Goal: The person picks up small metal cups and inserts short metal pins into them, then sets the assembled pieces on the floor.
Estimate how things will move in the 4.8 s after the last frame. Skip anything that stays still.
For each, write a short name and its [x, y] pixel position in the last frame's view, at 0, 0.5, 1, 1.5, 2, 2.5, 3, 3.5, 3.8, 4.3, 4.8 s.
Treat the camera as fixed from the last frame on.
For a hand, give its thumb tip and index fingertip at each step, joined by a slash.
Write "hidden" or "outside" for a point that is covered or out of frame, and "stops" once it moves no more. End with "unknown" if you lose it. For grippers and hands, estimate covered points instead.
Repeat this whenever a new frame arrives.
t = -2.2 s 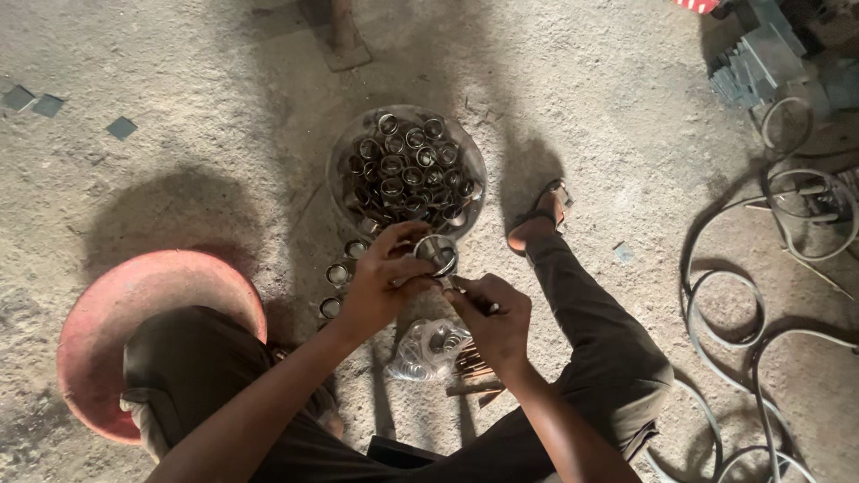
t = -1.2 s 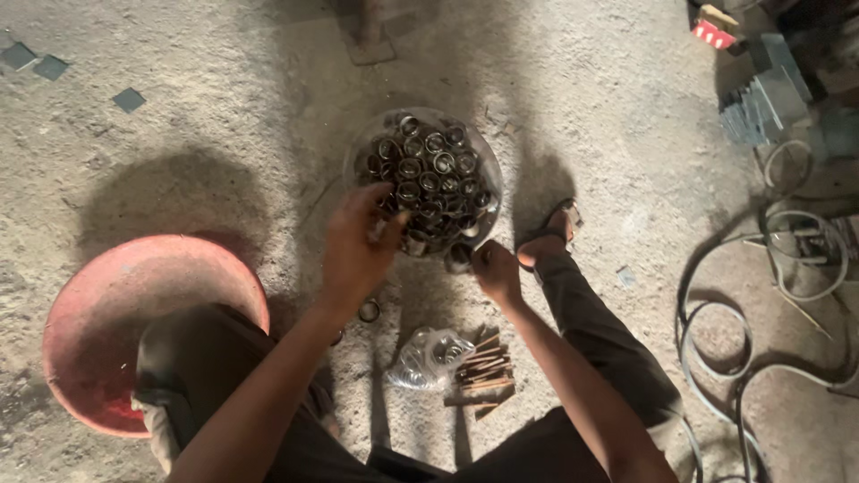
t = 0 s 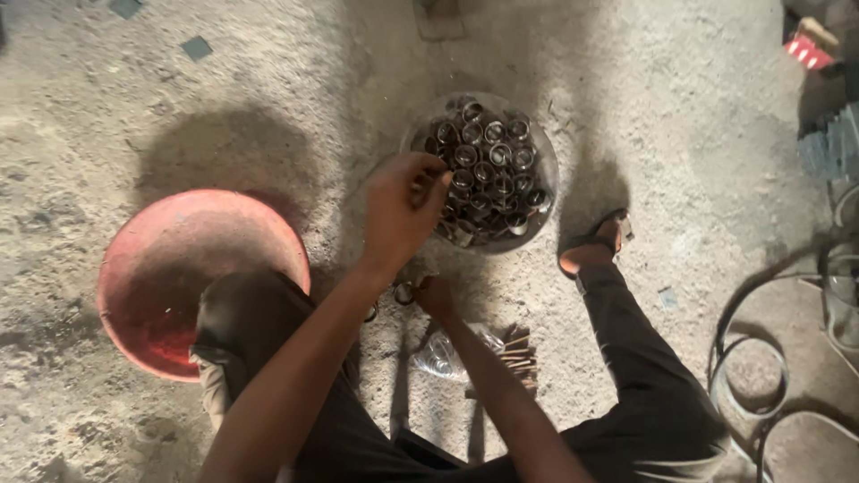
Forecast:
small metal cup: [404, 291] [468, 253] [527, 272] [523, 274] [492, 282] [476, 266] [465, 247] [487, 243] [493, 245] [479, 238] [431, 263]
short copper-colored pin: hidden hidden [584, 314] [543, 303] [536, 309] [526, 308] [527, 253] [522, 267] [529, 269] [572, 275] [493, 280]
left hand: [446, 175]/[440, 165] [460, 254]/[472, 228] [508, 268]/[506, 255] [500, 281]/[520, 253] [481, 296]/[499, 256] [463, 281]/[500, 235] [464, 272]/[478, 231] [485, 273]/[508, 229] [499, 281]/[517, 231] [485, 264]/[496, 200] [442, 282]/[448, 223]
right hand: [408, 285]/[420, 289] [473, 248]/[475, 242] [581, 260]/[576, 261] [560, 276]/[547, 269] [550, 276]/[535, 266] [534, 285]/[537, 275] [542, 280]/[540, 274] [546, 289]/[543, 277] [553, 288]/[549, 277] [582, 279]/[583, 276] [491, 287]/[487, 281]

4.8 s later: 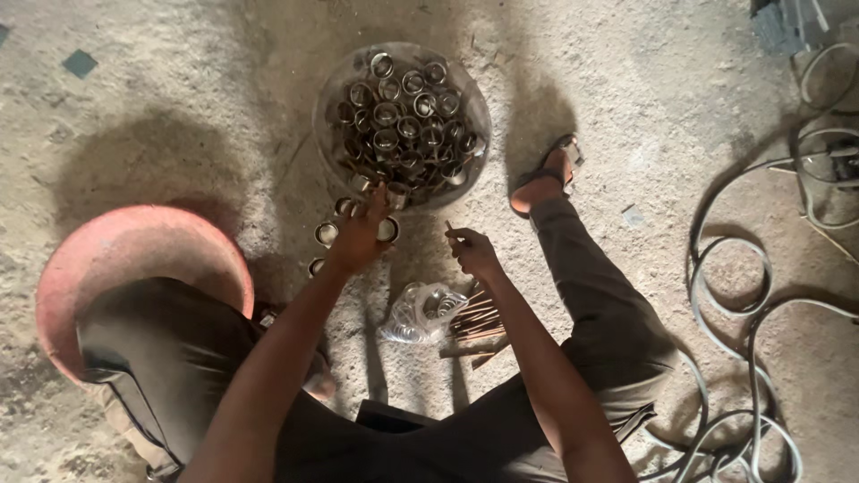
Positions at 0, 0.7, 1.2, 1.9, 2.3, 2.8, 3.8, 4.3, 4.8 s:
small metal cup: [387, 231] [386, 255] [386, 255] [386, 255] [386, 255] [386, 255] [386, 255] hidden hidden
small metal cup: [346, 208] [346, 208] hidden hidden hidden hidden [341, 195] [392, 233] [408, 225]
short copper-colored pin: [452, 233] [451, 234] [448, 239] [449, 237] [449, 236] [448, 236] [422, 224] stops
left hand: [395, 246]/[380, 185] [359, 227]/[343, 200] [367, 244]/[358, 225] [366, 243]/[354, 213] [364, 246]/[360, 219] [365, 250]/[364, 221] [335, 209]/[342, 175] [393, 264]/[401, 208] [395, 263]/[399, 236]
right hand: [450, 240]/[447, 236] [450, 246]/[447, 240] [449, 251]/[445, 243] [446, 245]/[443, 238] [448, 245]/[445, 239] [448, 245]/[446, 240] [424, 239]/[420, 230] [431, 227]/[396, 199] [418, 238]/[423, 211]

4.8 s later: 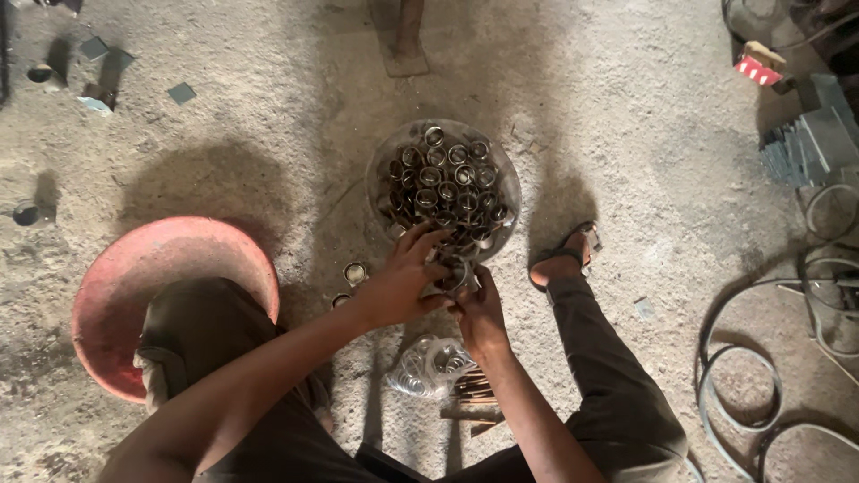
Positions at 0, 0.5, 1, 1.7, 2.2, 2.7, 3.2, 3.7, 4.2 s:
small metal cup: [454, 274] [441, 281] [442, 280] [439, 277] [426, 273] [412, 281] [414, 300] [414, 301] [416, 308]
short copper-colored pin: [466, 278] [457, 278] [458, 275] [457, 275] [443, 286] hidden hidden hidden [426, 345]
left hand: [442, 305]/[451, 281] [437, 314]/[443, 290] [438, 318]/[441, 286] [441, 299]/[442, 284] [427, 295]/[422, 286] [414, 297]/[409, 290] [407, 312]/[419, 297] [411, 321]/[414, 309] [411, 319]/[414, 317]
right hand: [460, 288]/[467, 265] [448, 293]/[453, 263] [447, 296]/[456, 262] [451, 291]/[456, 259] [453, 278]/[435, 277] [457, 301]/[455, 305] [449, 321]/[455, 311] [444, 335]/[443, 321] [438, 346]/[435, 337]

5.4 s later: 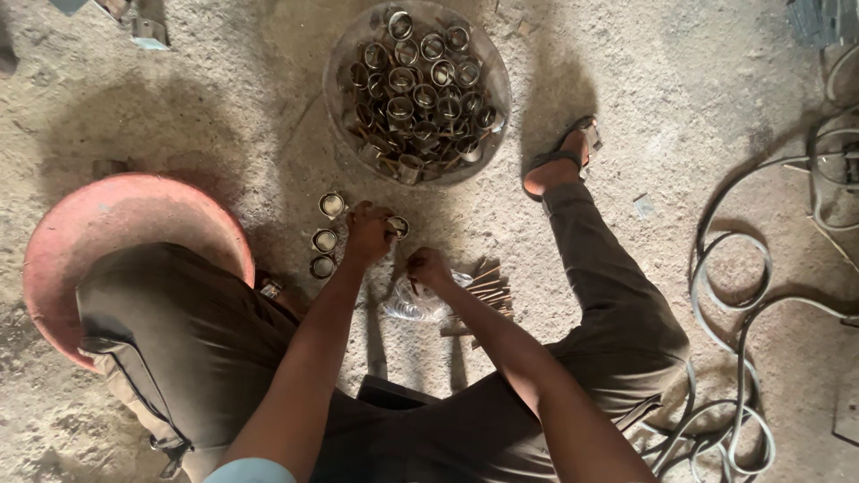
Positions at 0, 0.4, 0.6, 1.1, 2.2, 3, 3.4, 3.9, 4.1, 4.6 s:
small metal cup: [397, 227] [396, 226] [397, 226] [396, 228] [396, 231] [398, 232] [400, 232] [407, 225] [413, 214] [419, 119]
short copper-colored pin: [412, 282] [411, 282] [412, 282] [416, 283] [399, 263] [402, 255] [405, 250] [407, 236] hidden hidden
left hand: [390, 238]/[394, 237] [391, 239]/[394, 238] [392, 239]/[395, 237] [392, 241]/[394, 238] [392, 240]/[395, 232] [392, 242]/[397, 233] [393, 242]/[397, 236] [394, 237]/[399, 234] [387, 213]/[386, 194] [272, 54]/[244, 9]
right hand: [404, 267]/[405, 263] [405, 264]/[408, 263] [413, 261]/[415, 258] [408, 263]/[413, 263] [399, 256]/[398, 247] [403, 256]/[399, 242] [406, 254]/[410, 252] [410, 243]/[414, 237] [424, 236]/[425, 225] [429, 140]/[438, 131]

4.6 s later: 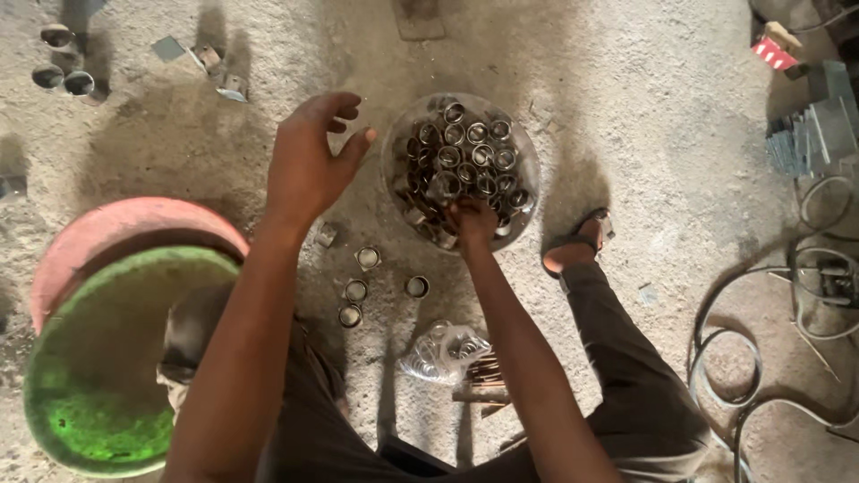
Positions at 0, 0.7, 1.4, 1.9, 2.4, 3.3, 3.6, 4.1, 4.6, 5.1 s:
small metal cup: [417, 286] [417, 286] [417, 286] [417, 286] [417, 286] [459, 254] [469, 247] [430, 269] [427, 281] [427, 281]
small metal cup: [446, 188] [425, 174] hidden hidden hidden hidden hidden hidden hidden hidden
small metal cup: [368, 258] [368, 258] [368, 258] [368, 258] [368, 258] [368, 258] [368, 258] [368, 258] [385, 240] [402, 223]
small metal cup: [326, 235] hidden hidden [335, 216] stops
short copper-colored pin: hidden hidden hidden hidden hidden [498, 286] [519, 288] [514, 280] [498, 274] [495, 277]
left hand: [371, 132]/[356, 94] [363, 125]/[344, 83] [316, 233]/[310, 211] [325, 215]/[308, 203] [391, 267]/[391, 253] [456, 269]/[454, 259] [468, 267]/[476, 241] [423, 280]/[429, 260] [358, 242]/[357, 223] [396, 218]/[387, 213]
right hand: [452, 207]/[460, 200] [431, 187]/[439, 186] [478, 323]/[478, 321] [477, 323]/[475, 321] [491, 316]/[495, 322] [494, 246]/[475, 262] [523, 246]/[489, 262] [519, 247]/[495, 255] [499, 264]/[494, 252] [498, 264]/[491, 252]

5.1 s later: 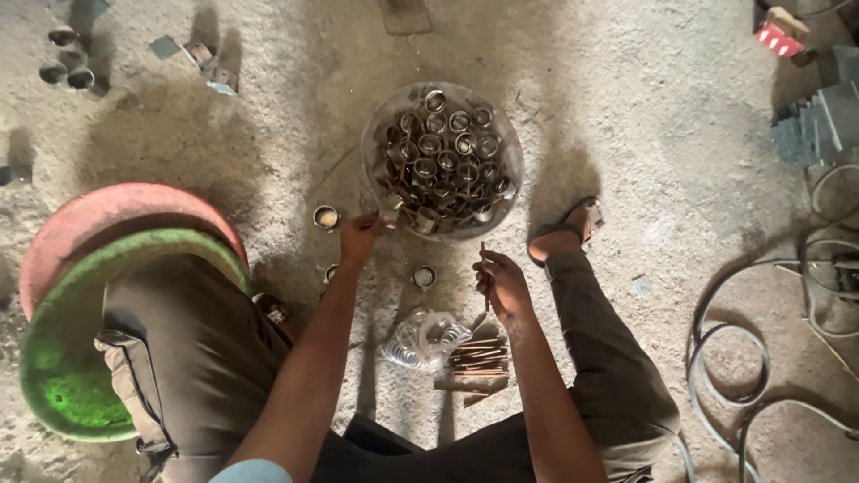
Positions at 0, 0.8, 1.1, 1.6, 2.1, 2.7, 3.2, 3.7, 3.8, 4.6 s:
small metal cup: [385, 219] [378, 270] [378, 278] [386, 271] [399, 233] [417, 209] [419, 208] [419, 210] [419, 209] [411, 215]
short copper-colored pin: [485, 275] [479, 283] [472, 288] [435, 306] [455, 265] [446, 257] [444, 248] [448, 242] [447, 239] [428, 230]
left hand: [388, 216]/[380, 212] [383, 288]/[376, 272] [369, 293]/[369, 279] [383, 287]/[388, 275] [412, 243]/[399, 240] [419, 226]/[417, 212] [422, 225]/[417, 212] [417, 225]/[418, 209] [416, 225]/[418, 211] [406, 231]/[409, 222]
right hand: [486, 261]/[481, 250] [481, 274]/[476, 264] [474, 276]/[469, 267] [437, 297]/[436, 284] [466, 255]/[465, 254] [456, 254]/[458, 251] [454, 250]/[457, 248] [446, 239]/[451, 236] [443, 236]/[448, 233] [434, 231]/[440, 225]

